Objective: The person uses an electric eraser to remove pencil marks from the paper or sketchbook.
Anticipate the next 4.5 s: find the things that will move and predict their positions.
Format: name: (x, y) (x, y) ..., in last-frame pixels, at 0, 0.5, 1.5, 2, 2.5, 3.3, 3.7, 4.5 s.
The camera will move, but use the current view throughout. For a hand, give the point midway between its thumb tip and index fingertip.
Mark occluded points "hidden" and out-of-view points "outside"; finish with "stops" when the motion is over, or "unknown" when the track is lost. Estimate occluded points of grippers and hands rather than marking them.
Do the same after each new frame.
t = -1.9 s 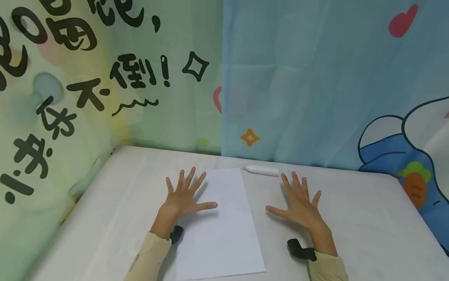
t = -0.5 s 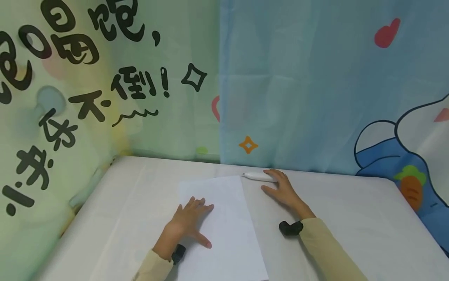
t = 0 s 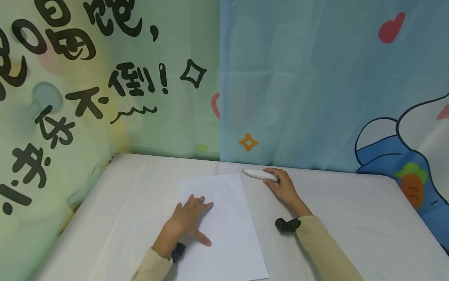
white electric eraser: (261, 175) (265, 174) (282, 179) (282, 179) (277, 178) (260, 178) (255, 179) (246, 178)
right hand: (277, 173) (279, 170) (298, 168) (297, 168) (285, 175) (266, 176) (261, 177) (255, 177)

